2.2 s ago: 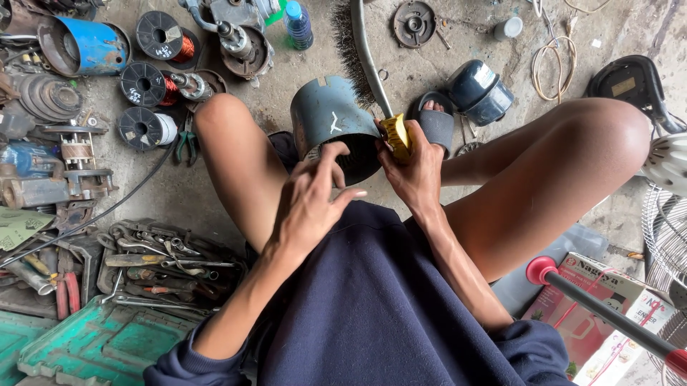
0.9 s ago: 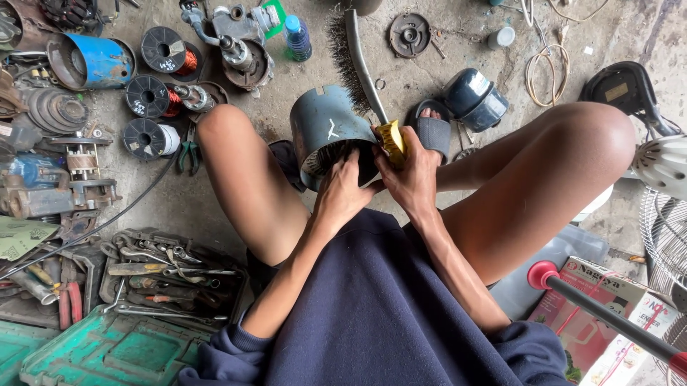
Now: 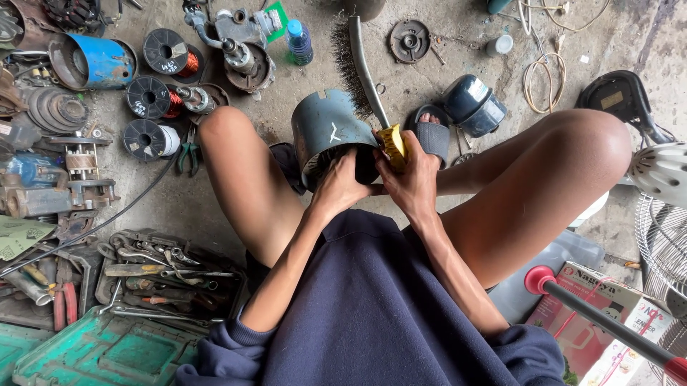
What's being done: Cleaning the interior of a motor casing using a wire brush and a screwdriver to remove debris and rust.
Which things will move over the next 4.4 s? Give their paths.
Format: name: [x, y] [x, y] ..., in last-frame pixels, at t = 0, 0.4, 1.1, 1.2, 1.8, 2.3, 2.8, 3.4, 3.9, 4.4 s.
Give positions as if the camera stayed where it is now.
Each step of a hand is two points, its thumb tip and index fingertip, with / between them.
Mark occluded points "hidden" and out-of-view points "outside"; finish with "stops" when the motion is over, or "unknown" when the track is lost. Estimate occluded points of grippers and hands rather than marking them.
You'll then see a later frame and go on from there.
left hand: [373, 188]/[361, 168] [388, 194]/[363, 165] [369, 171]/[352, 148] [370, 170]/[353, 148] [356, 144]/[354, 140] [349, 146]/[352, 141] [344, 151]/[347, 144] [353, 138]/[342, 125] stops

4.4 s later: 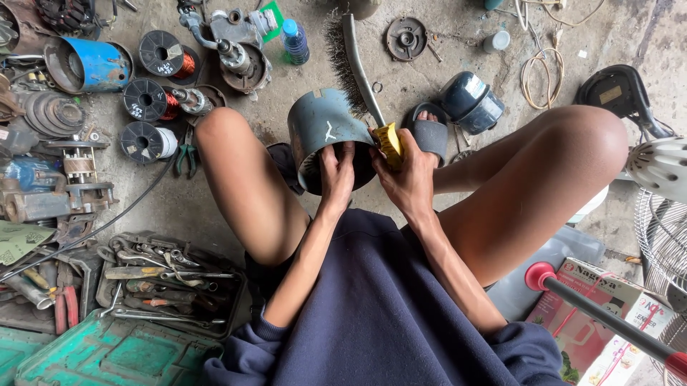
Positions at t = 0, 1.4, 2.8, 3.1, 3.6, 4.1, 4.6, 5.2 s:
left hand: [353, 139]/[346, 125] [364, 146]/[347, 128] [364, 149]/[353, 137] [363, 152]/[353, 145] [365, 143]/[352, 132] [370, 132]/[358, 128] [367, 138]/[346, 130] [373, 135]/[355, 125]

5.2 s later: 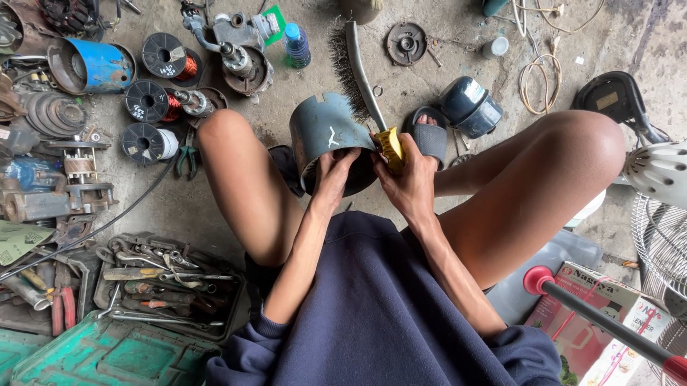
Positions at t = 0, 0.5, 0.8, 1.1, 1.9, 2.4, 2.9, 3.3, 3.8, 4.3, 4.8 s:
left hand: [373, 138]/[355, 128] [362, 135]/[351, 123] [360, 142]/[344, 127] [354, 140]/[337, 127] [371, 153]/[357, 154] [365, 158]/[356, 158] [365, 159]/[352, 154] [366, 156]/[352, 154] [356, 161]/[349, 155] [356, 161]/[351, 156] [362, 156]/[350, 150]

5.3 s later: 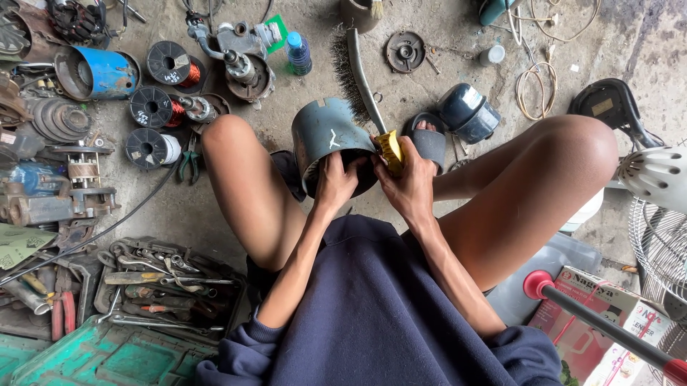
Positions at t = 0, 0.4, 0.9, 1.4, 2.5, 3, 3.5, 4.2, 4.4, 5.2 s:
left hand: [358, 164]/[349, 157] [354, 166]/[345, 159] [356, 165]/[348, 158] [356, 179]/[354, 161] [332, 181]/[342, 161] [366, 207]/[340, 183] [365, 194]/[345, 175] [365, 194]/[348, 166] [362, 196]/[350, 173] [347, 157]/[348, 124]

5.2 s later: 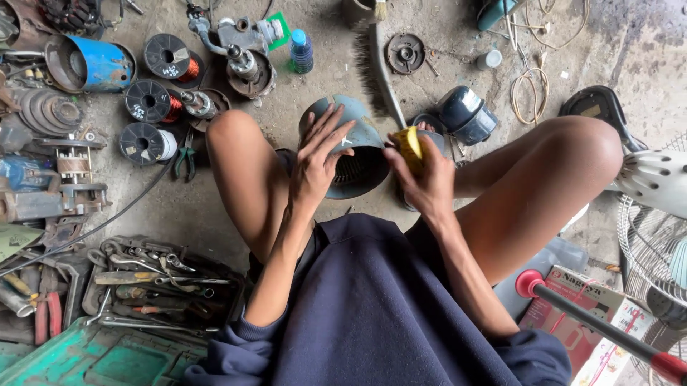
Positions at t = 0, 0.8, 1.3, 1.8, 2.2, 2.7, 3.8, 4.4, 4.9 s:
gray-blue cylindrical motor casing: [346, 145] [346, 149] [340, 147] [340, 143] [339, 147] [337, 142] [342, 146] [352, 156] [359, 159]
wire brush with yellow handle: [391, 102] [387, 197] [362, 173] [361, 171] [364, 184] [358, 166] [364, 174] [359, 172] [370, 177]
left hand: [355, 153]/[357, 120] [358, 150]/[354, 122] [357, 156]/[351, 127] [356, 156]/[351, 128] [353, 148]/[346, 122] [363, 153]/[353, 126] [354, 150]/[358, 133] [362, 144]/[363, 127] [371, 147]/[372, 130]
right hand: [386, 152]/[402, 145] [421, 238]/[433, 228] [375, 196]/[385, 192] [376, 193]/[387, 188] [382, 199]/[397, 197] [365, 187]/[376, 176] [378, 185]/[387, 172] [379, 189]/[390, 189] [384, 190]/[397, 192]

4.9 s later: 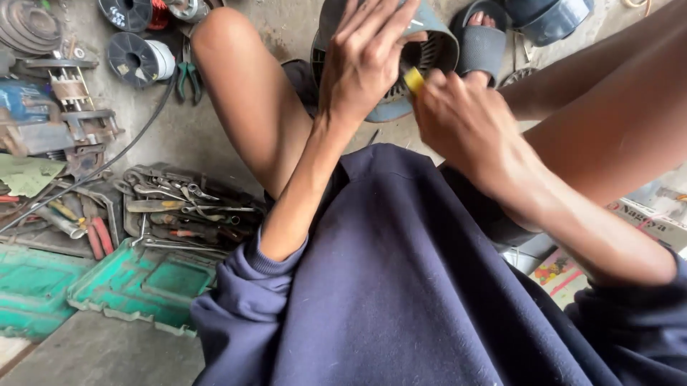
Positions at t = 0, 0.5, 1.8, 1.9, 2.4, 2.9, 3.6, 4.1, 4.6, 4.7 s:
wire brush with yellow handle: [410, 76] [412, 69] [421, 90] [417, 70] [587, 98] [481, 25] [482, 29] [478, 27] stops
left hand: [413, 28]/outside [409, 18]/outside [407, 26]/outside [410, 28]/outside [415, 37]/[417, 14] [428, 41]/outside [408, 134]/[379, 84] [411, 136]/[380, 86] [416, 146]/[390, 112] [418, 144]/[389, 114]
right hand: [429, 95]/[448, 97] [434, 82]/[458, 85] [430, 100]/[465, 105] [420, 94]/[444, 88] [554, 140]/[567, 118] [425, 52]/[472, 10] [446, 52]/[471, 12] [445, 47]/[470, 14] [439, 37]/[469, 8] [441, 38]/[470, 6]

